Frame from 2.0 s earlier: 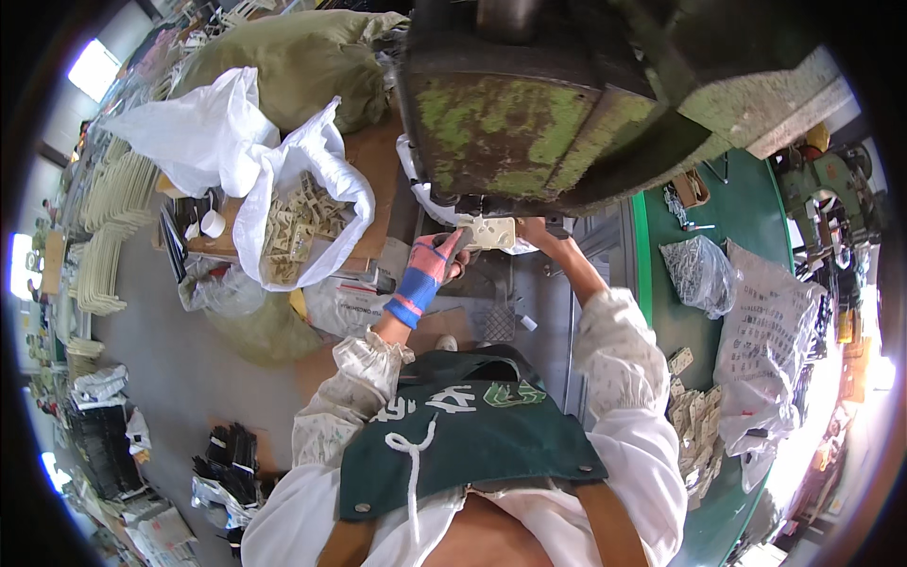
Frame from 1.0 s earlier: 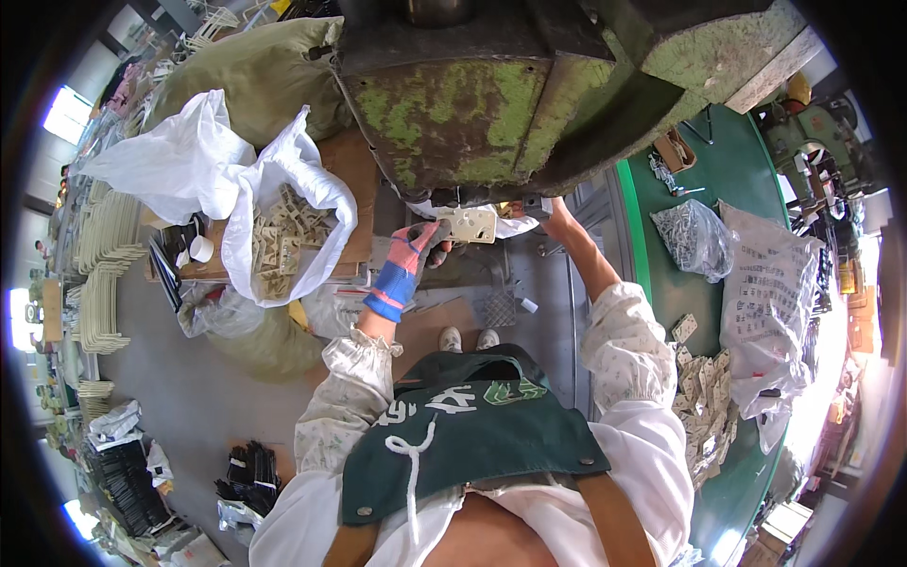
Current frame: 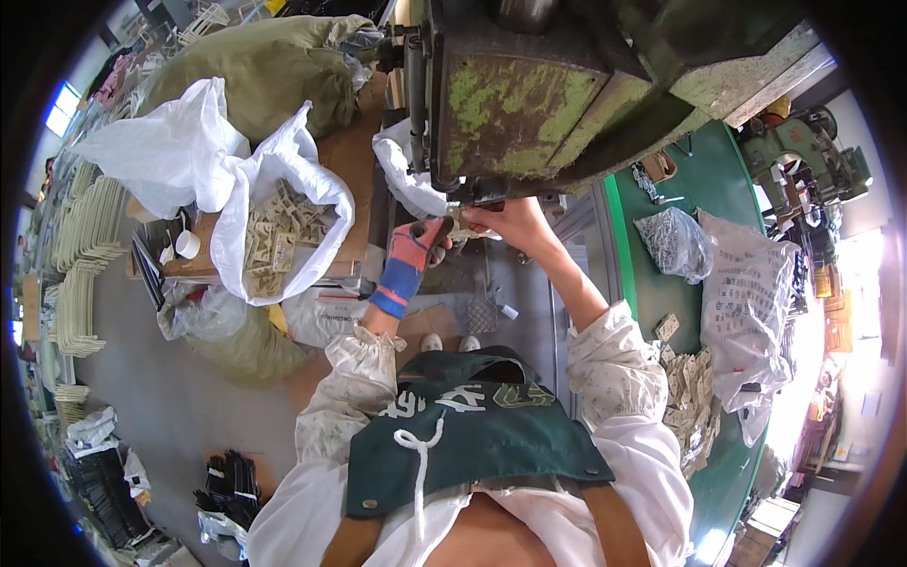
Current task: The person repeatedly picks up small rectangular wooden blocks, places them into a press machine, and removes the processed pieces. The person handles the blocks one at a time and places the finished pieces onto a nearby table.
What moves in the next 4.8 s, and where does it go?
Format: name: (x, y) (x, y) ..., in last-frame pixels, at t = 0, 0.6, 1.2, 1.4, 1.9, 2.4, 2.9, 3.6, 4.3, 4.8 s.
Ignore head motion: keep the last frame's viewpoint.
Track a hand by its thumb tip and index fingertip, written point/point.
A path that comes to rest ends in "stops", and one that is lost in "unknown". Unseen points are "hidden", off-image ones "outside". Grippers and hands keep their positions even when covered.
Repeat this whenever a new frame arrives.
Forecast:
cream perforated rectangular hinge plate: (469, 224) (477, 218) (470, 233) (471, 230) (439, 262) (411, 262) (434, 251) (436, 219) (445, 223) (450, 227)
left hand: (440, 222)/(443, 234) (445, 218)/(445, 231) (448, 224)/(443, 239) (448, 223)/(443, 234) (415, 258)/(415, 272) (392, 261)/(396, 273) (417, 271)/(418, 256) (420, 228)/(421, 248) (431, 241)/(430, 237) (429, 229)/(435, 238)
right hand: (471, 212)/(473, 206) (478, 214)/(485, 211) (492, 223)/(491, 226) (494, 220)/(495, 224) (486, 194)/(482, 183) (495, 202)/(497, 198) (498, 203)/(494, 203) (468, 221)/(464, 218) (475, 223)/(472, 209) (492, 223)/(493, 216)

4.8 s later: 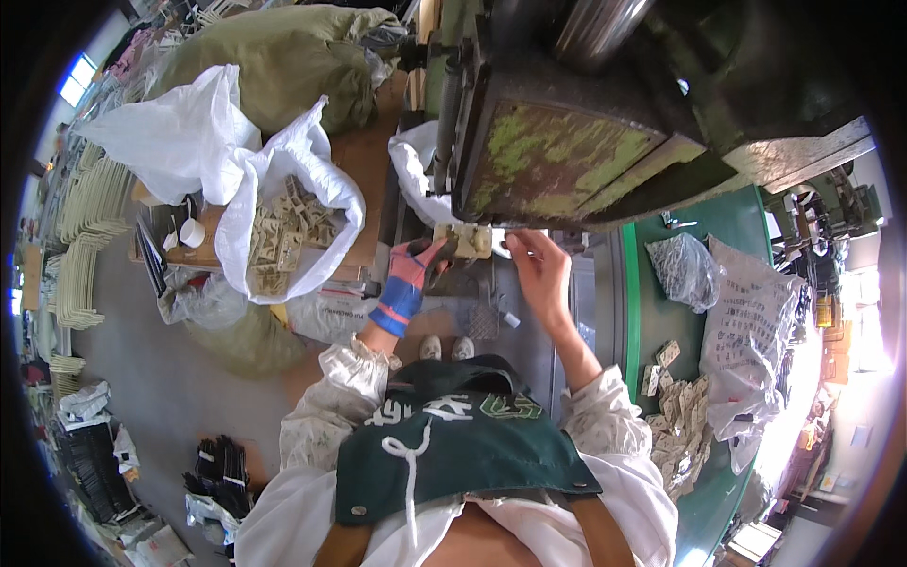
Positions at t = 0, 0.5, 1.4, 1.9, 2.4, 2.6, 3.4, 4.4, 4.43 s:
cream perforated rectangular hinge plate: (463, 241) (465, 236) (466, 238) (475, 230) (479, 235) (479, 232) (476, 232) (469, 234) (468, 234)
left hand: (442, 242)/(447, 251) (446, 240)/(446, 256) (443, 238)/(446, 243) (452, 231)/(454, 237) (456, 245)/(458, 237) (451, 250)/(460, 237) (451, 245)/(460, 239) (451, 235)/(452, 249) (450, 235)/(452, 250)
right hand: (508, 244)/(509, 236) (485, 243)/(492, 237) (478, 246)/(505, 248) (491, 237)/(509, 240) stops

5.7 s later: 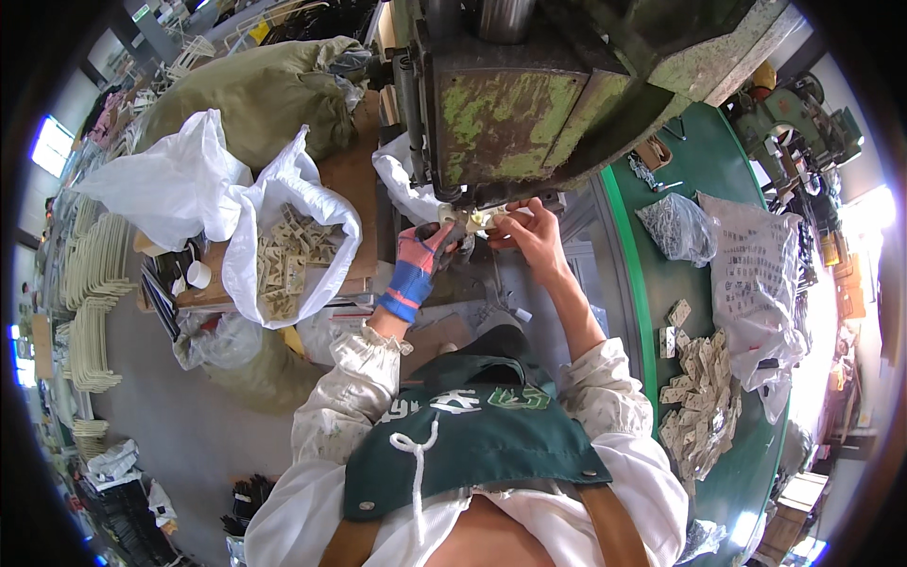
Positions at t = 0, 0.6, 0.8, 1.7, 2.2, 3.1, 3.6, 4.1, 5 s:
cream perforated rectangular hinge plate: (475, 220) (479, 222) (476, 226) (476, 226) (463, 236) hidden hidden hidden hidden
left hand: (450, 226)/(452, 240) (456, 228)/(459, 237) (451, 243)/(458, 240) (449, 232)/(455, 245) (423, 252)/(434, 254) (467, 292)/(473, 293) (604, 334)/(606, 338) (583, 318)/(586, 321) (547, 313)/(551, 314)
right hand: (500, 218)/(504, 214) (502, 216)/(502, 208) (498, 220)/(497, 215) (498, 224)/(501, 218) (509, 242)/(507, 234) (668, 426)/(684, 431) (657, 339)/(682, 345) (678, 330)/(700, 335) (661, 272)/(666, 264)

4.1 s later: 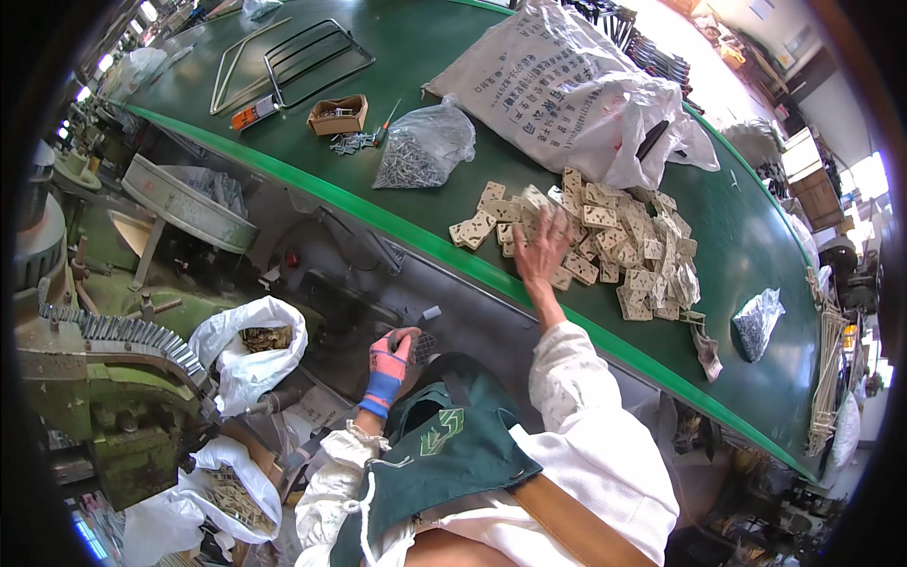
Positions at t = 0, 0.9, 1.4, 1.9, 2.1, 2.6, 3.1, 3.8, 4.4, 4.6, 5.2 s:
cream perforated rectangular hinge plate: hidden (443, 211) (332, 362) (289, 404) (288, 410) (295, 406) (297, 414) (275, 431) (239, 426) (225, 423) (250, 396)
left hand: (411, 336)/(417, 334) (386, 359)/(393, 353) (336, 368)/(334, 360) (295, 415)/(282, 408) (295, 421)/(286, 415) (302, 418)/(297, 413) (295, 432)/(290, 423) (269, 449)/(278, 433) (237, 443)/(247, 431) (229, 438)/(239, 427) (247, 416)/(259, 414)
right hand: (518, 228)/(545, 207) (440, 212)/(443, 193) (340, 357)/(312, 345) (299, 323)/(282, 319) (288, 322)/(284, 319) (280, 336)/(276, 334) (263, 377)/(261, 369) (267, 405)/(242, 410) (278, 410)/(259, 413) (287, 409)/(270, 410) (284, 382)/(273, 380)

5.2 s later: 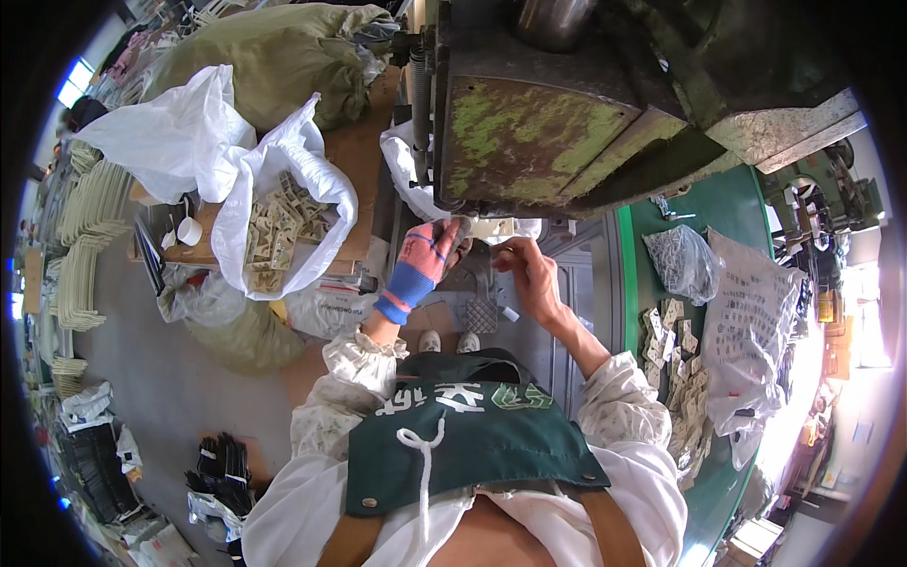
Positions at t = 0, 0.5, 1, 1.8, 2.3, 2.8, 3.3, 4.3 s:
cream perforated rectangular hinge plate: (483, 227) (487, 231) (480, 230) (467, 227) (470, 228) (484, 232) (483, 235) (407, 270)
left hand: (462, 233)/(454, 240) (450, 237)/(458, 224) (449, 241)/(447, 232) (452, 241)/(449, 239) (449, 242)/(454, 233) (451, 232)/(450, 237) (452, 227)/(449, 233) (380, 279)/(388, 283)
right hand: (509, 256)/(508, 245) (515, 236)/(507, 241) (511, 239)/(504, 246) (478, 249)/(472, 225) (481, 252)/(478, 233) (476, 234)/(481, 225) (510, 232)/(502, 237) (491, 194)/(493, 180)

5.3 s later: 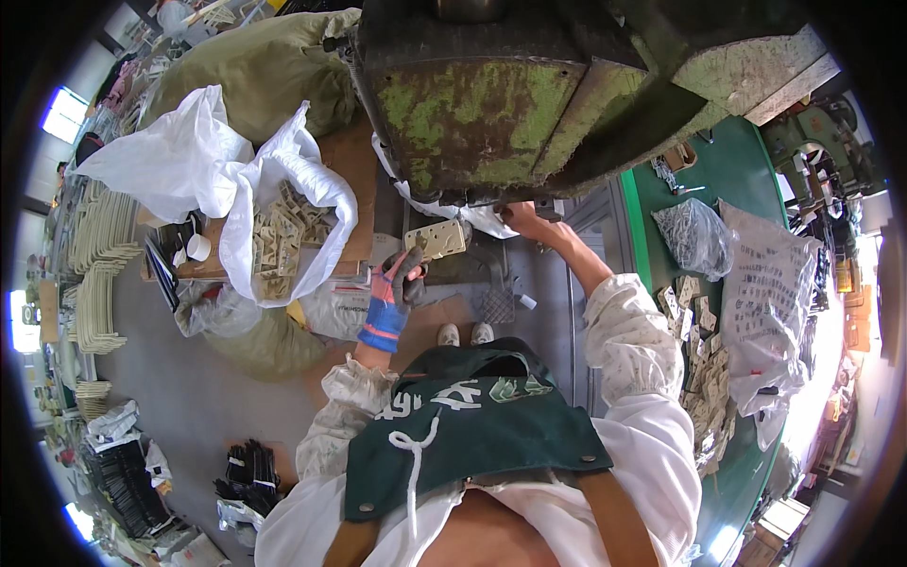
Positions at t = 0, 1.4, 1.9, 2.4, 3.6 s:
cream perforated rectangular hinge plate: (437, 240) (451, 223) (449, 225) (478, 225) (451, 227)
left hand: (410, 252)/(413, 269) (422, 234)/(425, 236) (424, 243)/(428, 234) (459, 257)/(459, 253) (431, 220)/(433, 232)
right hand: (499, 216)/(502, 204) (499, 211)/(497, 188) (524, 208)/(517, 199) (507, 264)/(504, 260) (475, 215)/(476, 207)

